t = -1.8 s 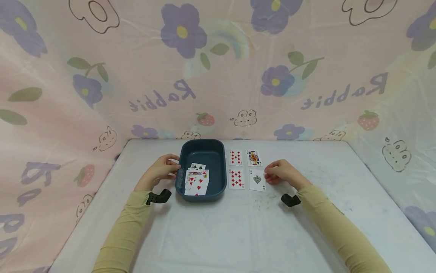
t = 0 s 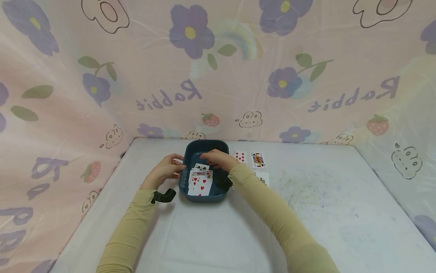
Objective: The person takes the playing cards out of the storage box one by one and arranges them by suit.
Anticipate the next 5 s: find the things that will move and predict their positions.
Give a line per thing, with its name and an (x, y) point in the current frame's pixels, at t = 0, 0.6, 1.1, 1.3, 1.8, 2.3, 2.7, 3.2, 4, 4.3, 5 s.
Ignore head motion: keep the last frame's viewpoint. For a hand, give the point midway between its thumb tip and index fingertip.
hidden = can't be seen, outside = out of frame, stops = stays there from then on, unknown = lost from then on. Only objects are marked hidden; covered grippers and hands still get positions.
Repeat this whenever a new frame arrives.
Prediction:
three of hearts card: (202, 187) (202, 187) (204, 186) (202, 185) (203, 171) (217, 161) (225, 152) (242, 148) (274, 152) (278, 157) (277, 160)
right hand: (203, 159) (201, 166) (202, 176) (203, 176) (208, 163) (222, 154) (237, 151) (254, 153) (284, 161) (287, 165) (287, 166)

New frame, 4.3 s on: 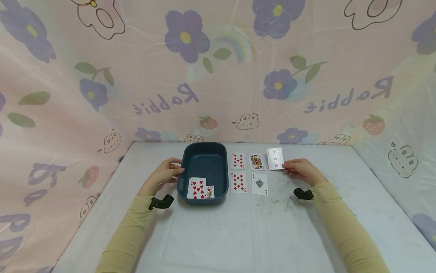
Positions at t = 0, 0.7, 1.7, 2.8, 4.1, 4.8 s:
right hand: (285, 166) (285, 167) (285, 167) (286, 166) (233, 142) (199, 155)

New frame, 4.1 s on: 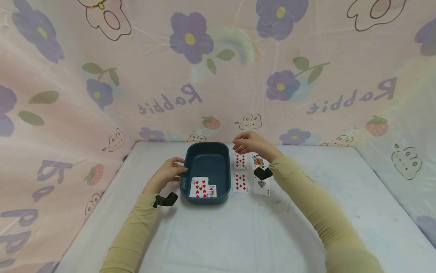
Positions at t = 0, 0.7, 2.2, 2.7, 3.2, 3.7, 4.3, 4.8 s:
nine of hearts card: (200, 188) (200, 188) (202, 187) (199, 175) (205, 166) (227, 160) (248, 163) (267, 167)
right hand: (236, 142) (202, 155) (201, 180) (202, 167) (209, 158) (232, 155) (259, 162) (277, 171)

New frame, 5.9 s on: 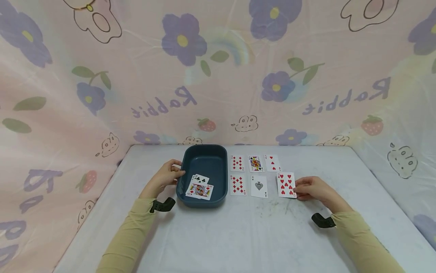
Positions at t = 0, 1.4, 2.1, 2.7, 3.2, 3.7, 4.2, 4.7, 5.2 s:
eight of clubs card: (200, 180) (200, 180) (200, 180) (200, 180) (200, 180) (200, 180) (199, 185) (195, 176) (202, 166)
right hand: (296, 189) (291, 184) (245, 157) (212, 154) (200, 165) (197, 173) (200, 181) (204, 170) (209, 157)

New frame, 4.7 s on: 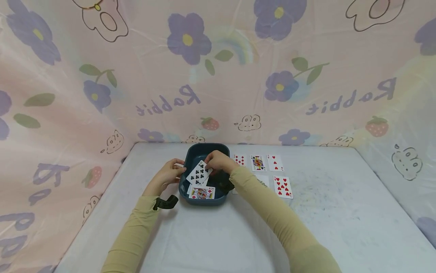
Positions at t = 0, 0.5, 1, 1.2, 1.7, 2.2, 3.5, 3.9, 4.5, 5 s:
eight of clubs card: (198, 174) (205, 164) (225, 154) (237, 151) (264, 149) (288, 152) (294, 163) stops
right hand: (207, 168) (212, 156) (233, 151) (246, 151) (275, 155) (297, 162) (307, 167) (309, 166) (292, 147) (246, 143)

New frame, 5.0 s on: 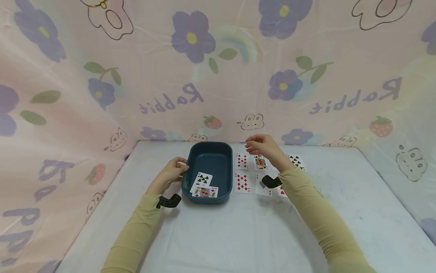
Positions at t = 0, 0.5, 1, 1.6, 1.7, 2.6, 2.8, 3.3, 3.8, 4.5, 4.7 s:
nine of clubs card: (202, 181) (202, 181) (202, 181) (202, 181) (202, 181) (204, 179) (204, 173) (207, 164) (218, 155) (239, 154) (249, 158)
right hand: (249, 142) (216, 153) (206, 162) (202, 169) (203, 169) (206, 172) (210, 166) (216, 158) (228, 155) (249, 161) (260, 164)

